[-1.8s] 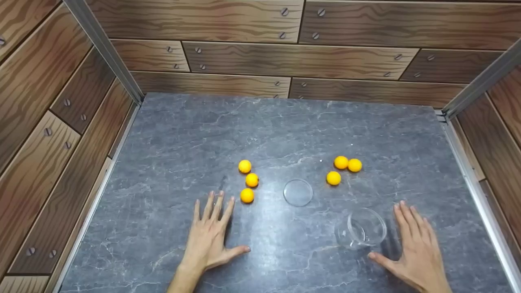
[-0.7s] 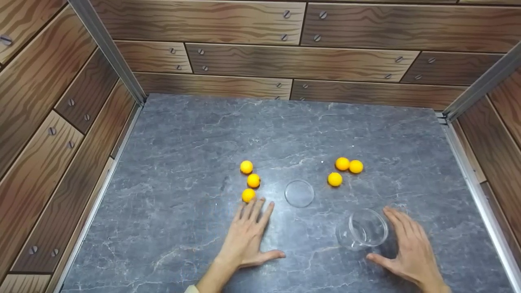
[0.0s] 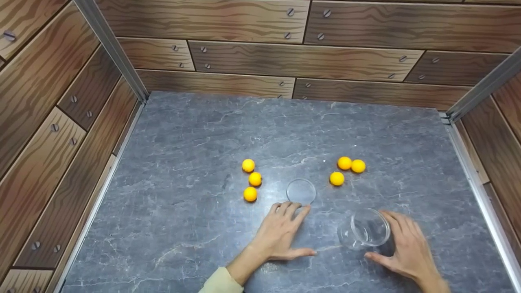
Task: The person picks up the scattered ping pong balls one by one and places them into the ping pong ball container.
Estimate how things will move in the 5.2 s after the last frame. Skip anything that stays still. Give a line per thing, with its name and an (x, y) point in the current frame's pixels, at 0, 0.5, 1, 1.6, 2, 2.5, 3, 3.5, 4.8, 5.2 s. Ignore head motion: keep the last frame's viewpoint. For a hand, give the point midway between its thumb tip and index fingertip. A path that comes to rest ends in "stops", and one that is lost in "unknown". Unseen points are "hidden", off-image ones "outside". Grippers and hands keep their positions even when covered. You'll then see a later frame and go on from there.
clear plastic container: (364, 230) (364, 230) (364, 230) (363, 229) (357, 228) (350, 228) (343, 228) (334, 227) (310, 222) (303, 221)
left hand: (319, 230) (336, 230) (346, 230) (351, 230) (349, 228) (341, 228) (334, 228) (326, 228) (305, 224) (300, 223)
right hand: (375, 234) (374, 234) (372, 232) (371, 233) (364, 232) (356, 231) (350, 231) (342, 230) (319, 225) (313, 224)

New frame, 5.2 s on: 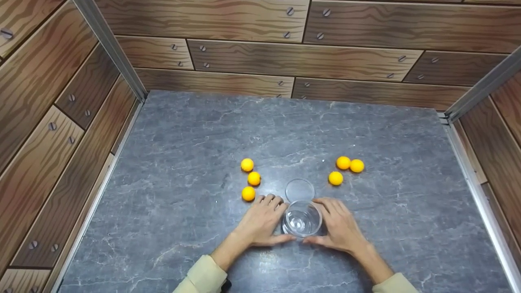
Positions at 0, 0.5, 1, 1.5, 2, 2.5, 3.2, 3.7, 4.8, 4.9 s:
right hand: (312, 223) (308, 222) (306, 222) (312, 217) (331, 202) (342, 190) (340, 183) stops

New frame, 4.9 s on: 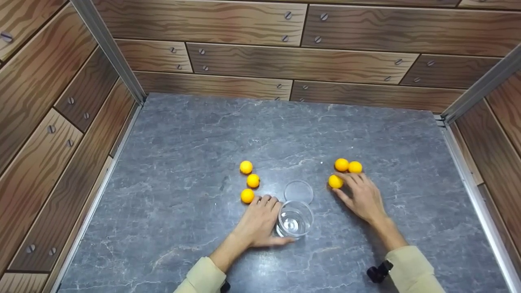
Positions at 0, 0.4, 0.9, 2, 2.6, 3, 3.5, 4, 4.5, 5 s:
orange ping pong ball: (335, 181) (335, 182) (334, 184) (323, 193) (310, 204) (303, 209) (297, 213) (286, 225) stops
right hand: (340, 185) (340, 185) (340, 187) (330, 196) (315, 206) (308, 212) (302, 215) (302, 216) (301, 216) (306, 215)

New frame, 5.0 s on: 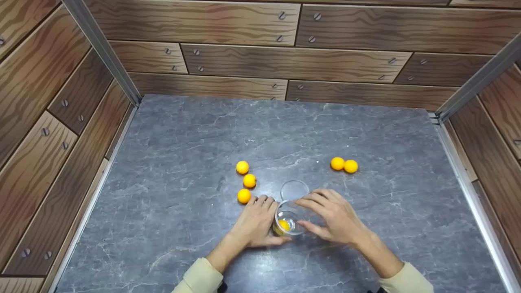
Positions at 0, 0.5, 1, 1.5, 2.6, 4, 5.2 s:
right hand: (302, 214) (318, 201) (332, 189) (340, 182) (342, 169) (341, 167) (337, 165)

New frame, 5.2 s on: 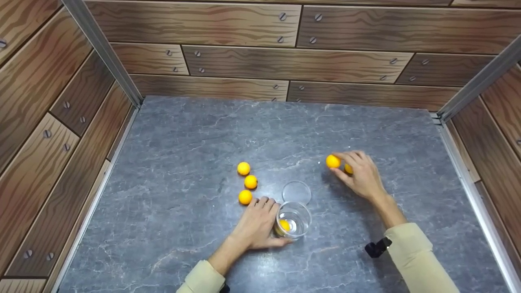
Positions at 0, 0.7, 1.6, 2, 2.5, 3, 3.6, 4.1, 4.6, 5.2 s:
orange ping pong ball: (333, 162) (330, 167) (315, 188) (306, 203) (300, 213) (296, 217) (297, 226) stops
right hand: (338, 166) (335, 171) (320, 191) (311, 206) (304, 215) (303, 218) (303, 217) (309, 216) (318, 210) (334, 193)

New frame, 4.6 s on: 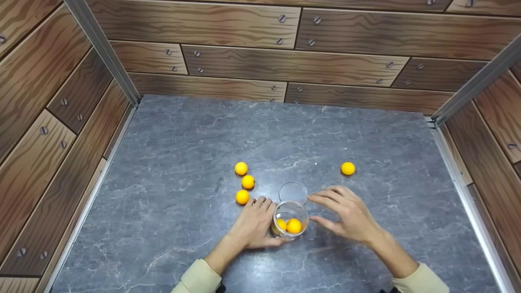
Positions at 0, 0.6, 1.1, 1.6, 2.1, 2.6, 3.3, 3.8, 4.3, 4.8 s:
right hand: (315, 210) (330, 194) (340, 184) (347, 175) (349, 172) stops

